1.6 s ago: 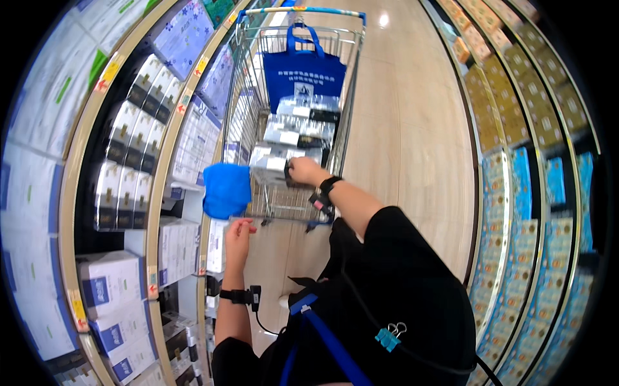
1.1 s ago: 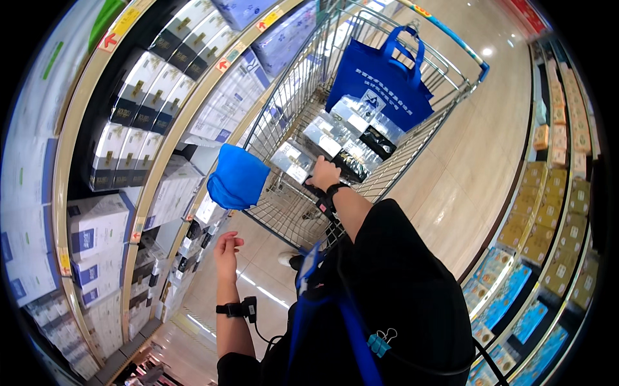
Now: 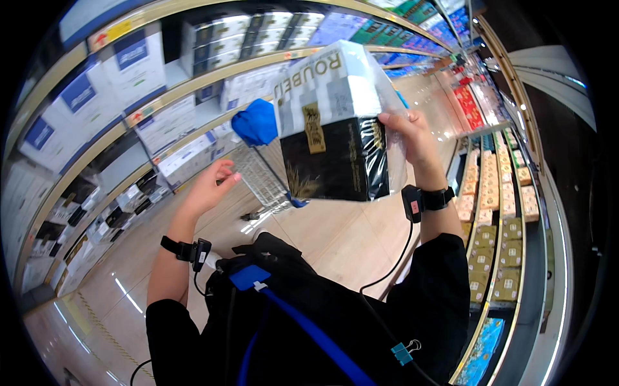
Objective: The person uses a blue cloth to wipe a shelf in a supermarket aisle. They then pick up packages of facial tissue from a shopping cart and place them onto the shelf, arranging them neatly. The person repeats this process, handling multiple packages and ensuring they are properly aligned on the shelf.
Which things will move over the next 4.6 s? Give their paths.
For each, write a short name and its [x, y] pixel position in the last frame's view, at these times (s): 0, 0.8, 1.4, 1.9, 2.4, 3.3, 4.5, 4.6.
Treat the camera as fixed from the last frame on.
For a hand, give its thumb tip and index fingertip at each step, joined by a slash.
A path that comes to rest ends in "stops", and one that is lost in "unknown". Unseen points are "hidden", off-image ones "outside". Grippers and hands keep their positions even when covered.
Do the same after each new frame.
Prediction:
black and white ROUBEIJ tissue pack: [334, 125] [156, 190] [131, 177] [126, 164] [111, 135] [94, 120] stops
left hand: [237, 175]/[232, 165] [129, 208]/[154, 236] [107, 180]/[118, 185] [97, 164]/[102, 179] [87, 148]/[96, 162] [91, 136]/[95, 137] [106, 183]/[110, 182] [104, 190]/[108, 191]
right hand: [383, 118]/[382, 125] [146, 211]/[147, 208] [149, 185]/[153, 185] [131, 175]/[134, 175] [117, 146]/[121, 146] [106, 124]/[112, 131] [139, 200]/[138, 202] [139, 205]/[138, 207]

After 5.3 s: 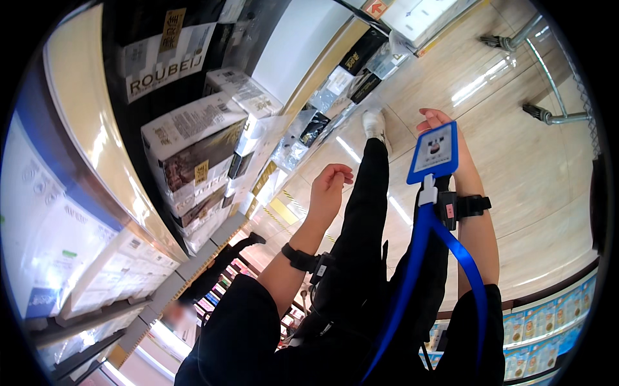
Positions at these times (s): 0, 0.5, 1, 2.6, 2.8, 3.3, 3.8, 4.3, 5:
black and white ROUBEIJ tissue pack: hidden hidden hidden hidden hidden hidden hidden [299, 192] [243, 64]
left hand: [340, 173]/[348, 171] [328, 203]/[336, 200] [287, 217]/[293, 214] unknown
right hand: [428, 114]/[420, 113] [422, 153]/[417, 152] [374, 207]/[369, 199] unknown

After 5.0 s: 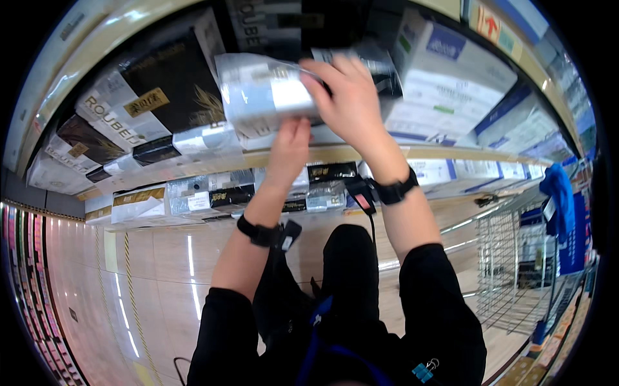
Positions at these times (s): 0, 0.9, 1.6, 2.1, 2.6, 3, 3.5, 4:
black and white ROUBEIJ tissue pack: [300, 92] [300, 74] [291, 70] hidden hidden hidden hidden hidden
black and white ROUBEIJ tissue pack: [535, 253] [535, 253] [535, 253] [535, 253] [535, 253] [528, 249] [519, 254] [579, 259]
left hand: [305, 120]/[310, 123] [292, 131]/[289, 112] [294, 130]/[288, 108] [287, 192]/[288, 188] [475, 195]/[469, 203] [545, 253]/[541, 255] [546, 244]/[541, 245] [556, 254]/[553, 252]
right hand: [314, 74]/[317, 67] [297, 70]/[295, 41] [298, 67]/[291, 34] [351, 99]/[351, 82] [563, 266]/[561, 264] [545, 254]/[542, 254] [537, 250]/[534, 255] unknown

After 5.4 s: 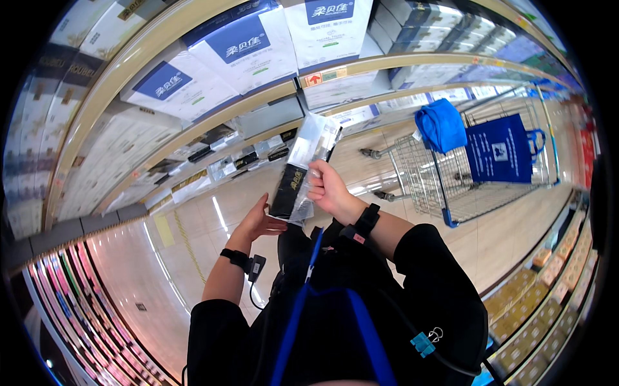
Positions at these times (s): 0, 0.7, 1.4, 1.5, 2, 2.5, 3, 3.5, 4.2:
black and white ROUBEIJ tissue pack: hidden hidden [262, 107] [262, 107] [262, 107] [259, 86] [263, 86] [261, 93] [254, 89]
black and white ROUBEIJ tissue pack: [304, 169] [284, 153] [280, 133] [278, 132] [277, 128] [275, 123] [276, 125] [275, 126] [267, 113]
left hand: [267, 195]/[280, 205] [249, 164]/[253, 156] [248, 140]/[241, 141] [249, 140]/[241, 137] [251, 127]/[242, 124] [256, 73]/[240, 62] [255, 74]/[247, 73] [244, 74]/[239, 70] [246, 68]/[236, 60]
right hand: [311, 164]/[320, 173] [305, 170]/[303, 182] [289, 157]/[283, 160] [287, 154]/[282, 159] [284, 142]/[283, 156] [282, 138]/[279, 153] [285, 142]/[280, 154] [286, 142]/[282, 155] [276, 121]/[270, 133]

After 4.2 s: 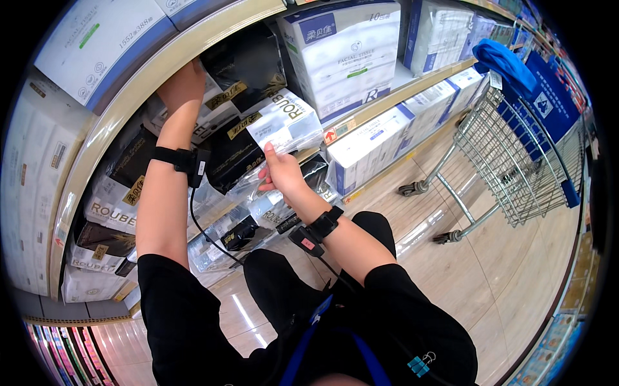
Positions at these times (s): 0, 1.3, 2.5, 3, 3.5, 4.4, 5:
black and white ROUBEIJ tissue pack: [253, 140] [252, 136] [254, 135] [255, 140] [245, 151] stops
left hand: [202, 49]/[188, 42] [247, 172]/[240, 140] [238, 173]/[247, 141] [256, 176]/[248, 144] [218, 133]/[195, 133] [217, 136]/[195, 134] [227, 150]/[196, 149]
right hand: [267, 143]/[263, 169] [277, 137]/[273, 155] [309, 132]/[302, 139] [309, 135]/[308, 145] [274, 101]/[288, 78] [272, 95]/[293, 67] [271, 90]/[295, 68]

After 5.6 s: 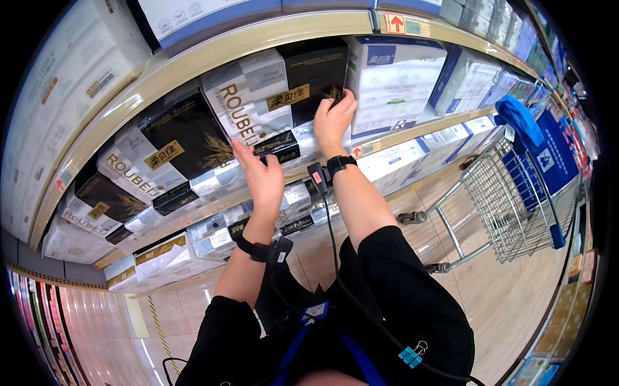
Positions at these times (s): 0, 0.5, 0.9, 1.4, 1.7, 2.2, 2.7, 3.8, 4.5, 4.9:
white and blue facial tissue pack: [395, 85] [395, 85] [395, 85] [395, 85] [395, 85] [393, 80] [395, 78] [403, 78] [404, 93] [404, 93]
left hand: [269, 155]/[236, 140] [270, 158]/[246, 138] [270, 164]/[253, 144] [307, 156]/[309, 142] [314, 160]/[314, 149] [314, 159]/[312, 147] [365, 135]/[346, 110] [369, 123]/[354, 113] [471, 118]/[458, 104] [500, 134]/[490, 115]
right hand: [331, 99]/[347, 89] [333, 106]/[348, 92] [326, 109]/[345, 93] [326, 113]/[346, 94] [328, 118]/[346, 95] [377, 76]/[389, 58] [368, 70]/[384, 43] [384, 64]/[399, 46] [494, 87]/[493, 89] [563, 218]/[561, 228]

